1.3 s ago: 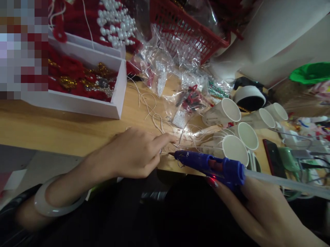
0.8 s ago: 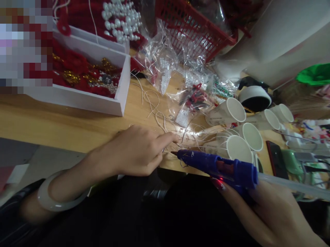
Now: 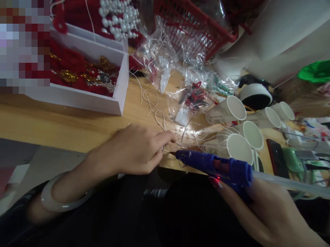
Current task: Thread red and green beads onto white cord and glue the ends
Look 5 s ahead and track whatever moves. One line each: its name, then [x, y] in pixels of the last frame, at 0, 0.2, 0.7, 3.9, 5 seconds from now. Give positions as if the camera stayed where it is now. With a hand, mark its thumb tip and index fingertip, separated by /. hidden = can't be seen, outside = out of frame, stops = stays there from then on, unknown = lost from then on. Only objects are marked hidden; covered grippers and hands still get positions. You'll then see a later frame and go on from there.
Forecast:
blue hot glue gun: [221, 169] [225, 169] [222, 170] [313, 151] [313, 151]
white cord: [166, 152] [167, 151] [167, 152] [187, 140] [211, 142]
left hand: [158, 146]/[171, 142] [158, 146]/[169, 144] [157, 147]/[169, 144] [168, 119]/[177, 112] [200, 137]/[210, 127]
right hand: [223, 179]/[222, 187] [222, 179]/[222, 187] [220, 178]/[217, 183] [234, 209]/[224, 209] [228, 151]/[214, 154]

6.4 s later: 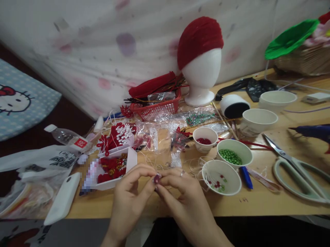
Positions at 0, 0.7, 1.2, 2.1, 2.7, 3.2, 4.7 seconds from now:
white cord: [157, 177] [162, 176] [159, 171] [160, 171] [159, 174] [160, 175] [164, 175]
left hand: [157, 177]/[159, 182] [161, 173]/[161, 176] [138, 160]/[139, 158] [165, 147]/[173, 152] [173, 156]/[174, 157] [176, 148]/[173, 151] [163, 162]/[166, 167]
right hand: [157, 184]/[151, 193] [166, 182]/[159, 182] [168, 182]/[161, 181] [165, 182]/[157, 184] [164, 183]/[156, 185] [164, 183]/[156, 186] [168, 182]/[164, 181]

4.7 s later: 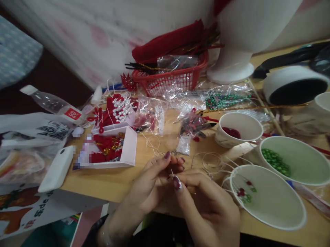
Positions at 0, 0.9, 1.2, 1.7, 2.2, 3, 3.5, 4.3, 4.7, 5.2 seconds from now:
white cord: [172, 174] [175, 169] [175, 170] [176, 169] [175, 169] [173, 169] [170, 172] [152, 181] [135, 195] [133, 215]
left hand: [172, 156]/[174, 162] [176, 159]/[176, 165] [176, 159]/[175, 164] [177, 159]/[176, 164] [176, 162]/[177, 168] [176, 163]/[174, 166] [165, 167]/[174, 168] [122, 165]/[129, 170] [94, 165]/[108, 170] [99, 160]/[115, 162]
right hand: [177, 184]/[171, 186] [180, 177]/[175, 180] [179, 179]/[175, 183] [182, 178]/[177, 182] [181, 179]/[175, 180] [180, 178]/[173, 179] [174, 179]/[167, 171] [180, 193]/[175, 198] [193, 171]/[202, 167] unknown

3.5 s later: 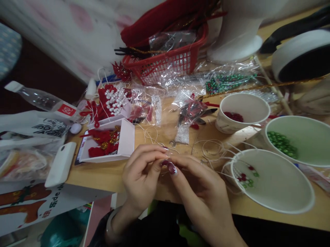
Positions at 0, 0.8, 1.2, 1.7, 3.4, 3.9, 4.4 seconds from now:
white cord: [167, 161] [146, 172] [126, 187] [123, 207] hidden hidden hidden
left hand: [162, 157]/[170, 157] [116, 157]/[123, 162] [85, 159]/[101, 163] [90, 153]/[110, 154] unknown
right hand: [171, 168]/[162, 161] [175, 182]/[171, 188] unknown

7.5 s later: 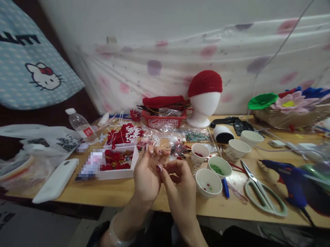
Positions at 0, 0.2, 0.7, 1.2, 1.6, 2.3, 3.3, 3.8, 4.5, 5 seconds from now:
white cord: [155, 160] [155, 159] [165, 161] [162, 163] [163, 164] [162, 168] stops
left hand: [151, 145]/[152, 152] [153, 145]/[153, 153] [157, 148]/[160, 155] [154, 150]/[159, 155] [152, 152]/[159, 155] [143, 147]/[145, 150] [141, 148]/[142, 150] stops
right hand: [161, 166]/[165, 167] [162, 166]/[164, 165] [171, 169]/[170, 170] [169, 171]/[169, 170] [170, 170]/[169, 170] [168, 171]/[168, 175] [167, 172]/[162, 169] [165, 173]/[162, 172] [165, 175]/[164, 173] [166, 172]/[164, 171]

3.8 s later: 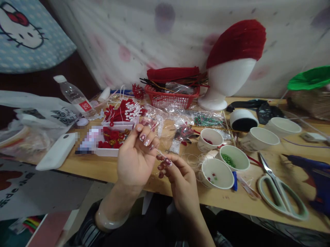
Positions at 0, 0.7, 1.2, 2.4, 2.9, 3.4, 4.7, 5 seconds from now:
white cord: [161, 153] [160, 153] [161, 153] [160, 155] [163, 159] [178, 162] [142, 157] [148, 161]
left hand: [138, 128]/[138, 129] [137, 128]/[136, 130] [136, 128]/[137, 131] [134, 128]/[134, 131] [139, 129]/[139, 130] [147, 129]/[147, 130] [133, 142]/[141, 138] [145, 151]/[150, 145]
right hand: [165, 160]/[162, 158] [165, 162]/[164, 158] [167, 159]/[164, 157] [179, 159]/[166, 159] [181, 160]/[174, 167] [298, 177]/[293, 180] [151, 134]/[153, 149] [156, 140]/[153, 153]

